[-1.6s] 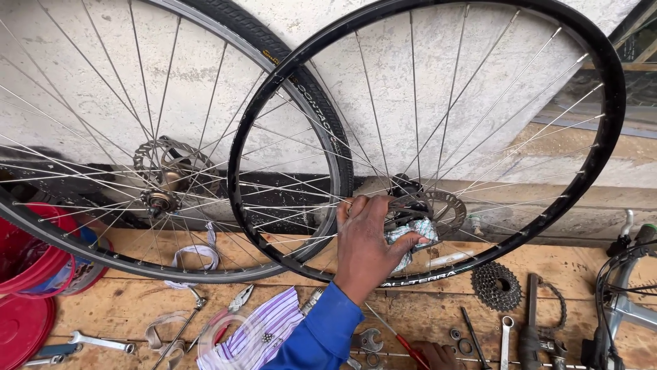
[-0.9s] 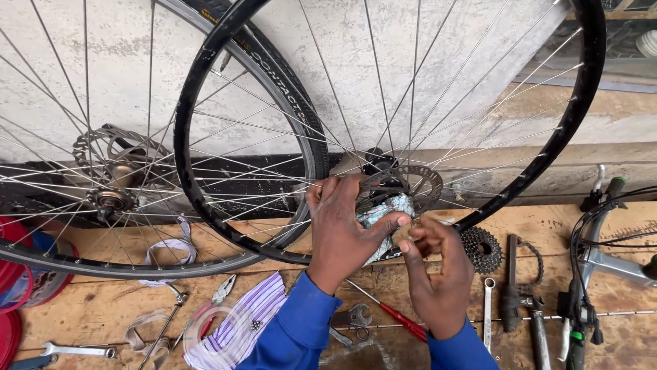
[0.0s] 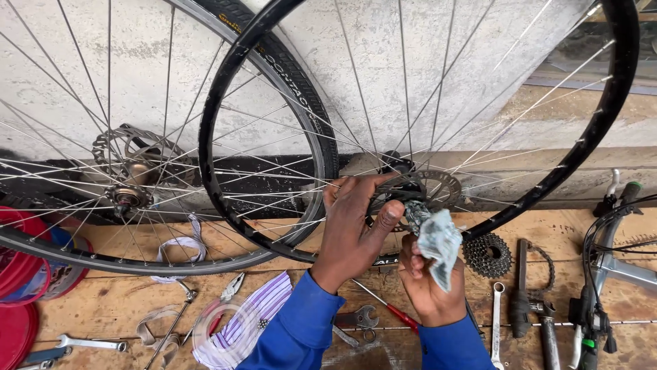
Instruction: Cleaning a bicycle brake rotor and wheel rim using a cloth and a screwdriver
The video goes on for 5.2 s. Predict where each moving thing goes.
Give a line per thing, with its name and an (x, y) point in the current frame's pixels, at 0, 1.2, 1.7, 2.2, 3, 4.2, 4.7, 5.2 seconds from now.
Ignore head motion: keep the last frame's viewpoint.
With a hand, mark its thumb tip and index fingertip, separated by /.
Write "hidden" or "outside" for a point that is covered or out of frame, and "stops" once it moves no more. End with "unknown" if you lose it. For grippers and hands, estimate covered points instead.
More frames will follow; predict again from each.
blue-green checked cloth: (436, 238) (458, 323) (445, 328) (447, 328) (452, 314) (458, 339) (448, 319) (444, 332)
left hand: (395, 211)/(396, 180) (406, 246)/(400, 237) (429, 311)/(436, 303) (403, 296)/(397, 307) (398, 308)/(396, 317) (451, 346)/(433, 351) (426, 308)/(436, 310) (450, 321)/(434, 341)
right hand: (447, 240)/(419, 250) (478, 323)/(490, 322) (476, 329)/(471, 322) (468, 324)/(476, 289) (494, 321)/(509, 345) (498, 309)/(492, 338) (451, 322)/(466, 321) (459, 313)/(458, 276)

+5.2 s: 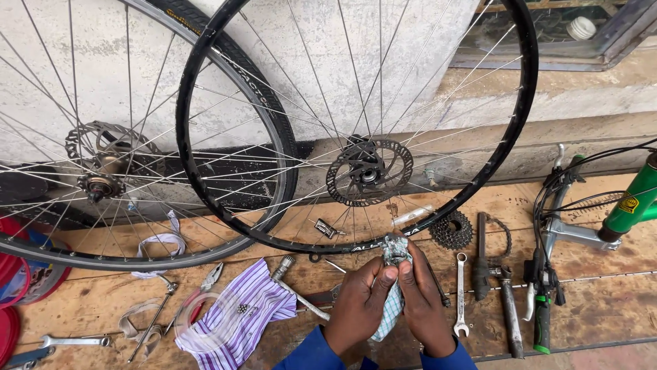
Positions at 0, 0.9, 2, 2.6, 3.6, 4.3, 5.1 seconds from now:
black bicycle wheel with yellow rim tape: (364, 162) (364, 162) (364, 162) (368, 165) (404, 221) (381, 221) (393, 210)
blue-green checked cloth: (392, 283) (416, 290) (395, 308) (401, 305) (380, 350) (300, 317) (309, 313)
left hand: (392, 268)/(382, 290) (347, 259)/(373, 254) (351, 277)/(357, 272) (184, 182)/(179, 167) (303, 338)/(299, 339) (261, 329)/(269, 332) (270, 309)/(276, 301)
right hand: (403, 264)/(408, 238) (453, 248)/(408, 259) (409, 294)/(406, 273) (426, 291)/(424, 273) (401, 343)/(391, 328) (321, 347)/(301, 338) (332, 338)/(316, 337)

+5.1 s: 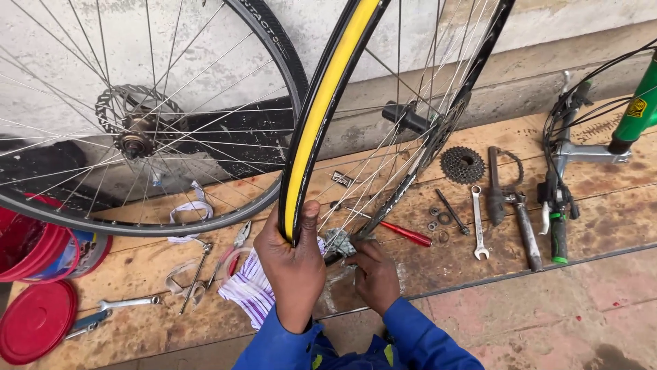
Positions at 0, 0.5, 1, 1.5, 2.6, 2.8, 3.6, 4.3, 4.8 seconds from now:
black bicycle wheel with yellow rim tape: (411, 119) (421, 119) (440, 116) (426, 111) (441, 114) (439, 115) (441, 115) (458, 115) (468, 115)
blue-green checked cloth: (339, 244) (349, 243) (342, 261) (350, 251) (373, 244) (358, 232) (368, 235) (385, 239) (391, 241)
red-handled screwdriver: (392, 227) (392, 227) (392, 227) (392, 227) (392, 227) (392, 227) (403, 252) (432, 257) (486, 254)
left hand: (314, 207)/(316, 206) (325, 205)/(326, 202) (364, 183)/(341, 139) (316, 171)/(320, 181) (391, 218)/(365, 181) (380, 210)/(361, 185) (378, 206)/(363, 196) (398, 212)/(380, 202) (400, 213)/(378, 203)
right hand: (363, 262)/(349, 262) (366, 266)/(361, 259) (346, 273)/(356, 276) (360, 257)/(349, 249) (391, 210)/(390, 213) (382, 224)/(367, 192) (422, 270)/(425, 261) (454, 290)/(444, 280) (496, 294)/(479, 290)

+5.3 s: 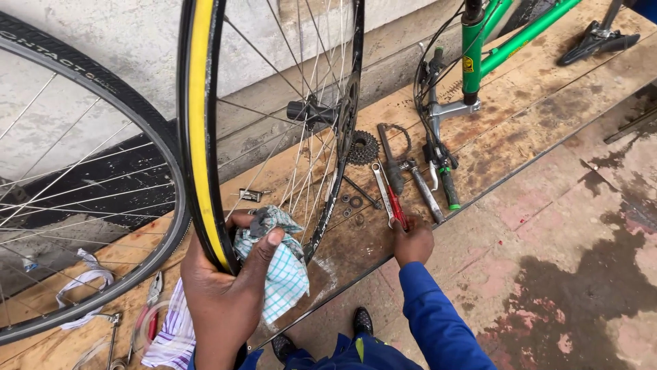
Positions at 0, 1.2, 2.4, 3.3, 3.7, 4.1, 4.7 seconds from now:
black bicycle wheel with yellow rim tape: (313, 113) (263, 135) (274, 138) (281, 134) (279, 134) (283, 132) (296, 128)
blue-green checked cloth: (277, 262) (287, 290) (297, 291) (293, 305) (310, 265) (303, 305) (310, 291)
red-handled screwdriver: (393, 200) (379, 204) stops
left hand: (276, 232)/(251, 224) (225, 239)/(236, 234) (207, 238)/(209, 230) (217, 261)/(239, 267) (213, 253)/(240, 266) (218, 253)/(240, 266) (244, 254)/(258, 272)
right hand: (394, 219)/(403, 223) (286, 281)/(273, 270) (297, 287)/(276, 266) (290, 296)/(271, 280) (323, 268)/(306, 236) (299, 279)/(284, 266) (291, 262)/(276, 263)

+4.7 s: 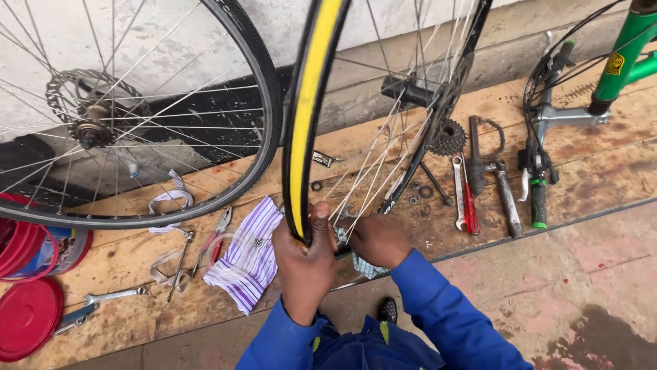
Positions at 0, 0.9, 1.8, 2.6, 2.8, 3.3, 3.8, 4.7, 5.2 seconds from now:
black bicycle wheel with yellow rim tape: (411, 94) (403, 93) (398, 91) (398, 89) (397, 86) (424, 92) (407, 83) (401, 75) (408, 76)
blue-green checked cloth: (363, 263) (364, 253) (362, 256) (359, 255) (341, 266) (351, 262) (362, 251) (351, 265) (364, 235)
left hand: (326, 208)/(334, 229) (316, 197)/(323, 224) (317, 196)/(319, 230) (300, 181)/(302, 209) (301, 195)/(294, 179) (347, 214)/(356, 219) (322, 195)/(330, 223) (324, 183)/(309, 210) (322, 184)/(322, 212)
right hand: (352, 231)/(336, 228) (364, 238)/(374, 252) (367, 246)/(358, 235) (348, 242)/(354, 228) (329, 249)/(356, 249) (344, 252)/(339, 233) (357, 243)/(350, 223) (347, 254)/(351, 233) (360, 231)/(358, 212)

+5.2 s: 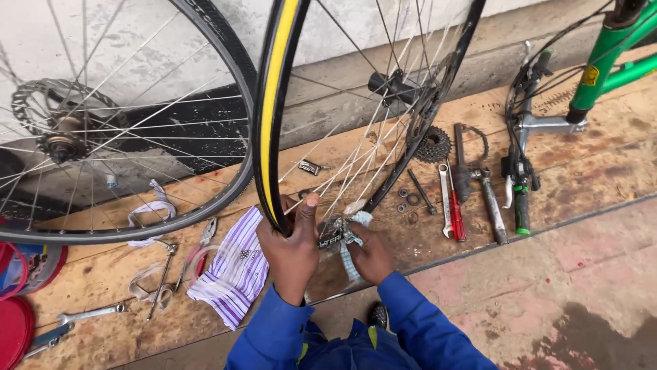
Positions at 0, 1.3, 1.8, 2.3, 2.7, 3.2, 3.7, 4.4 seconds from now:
black bicycle wheel with yellow rim tape: (395, 89) (385, 98) (384, 99) (388, 101) (385, 103) (387, 110) (369, 108) (361, 106)
blue-green checked cloth: (353, 245) (334, 284) (337, 276) (354, 251) (356, 252) (341, 266) (322, 270) (330, 265)
left hand: (310, 197)/(310, 227) (284, 202)/(291, 205) (283, 201)/(290, 203) (278, 197)/(284, 201) (276, 200)/(283, 209) (296, 229)/(299, 229) (290, 248)/(283, 234) (271, 223)/(278, 253)
right hand: (349, 241)/(346, 222) (315, 260)/(323, 228) (323, 274)/(333, 238) (343, 250)/(346, 227) (343, 266)/(349, 235) (346, 271)/(327, 238) (327, 273)/(317, 258) (340, 275)/(314, 246)

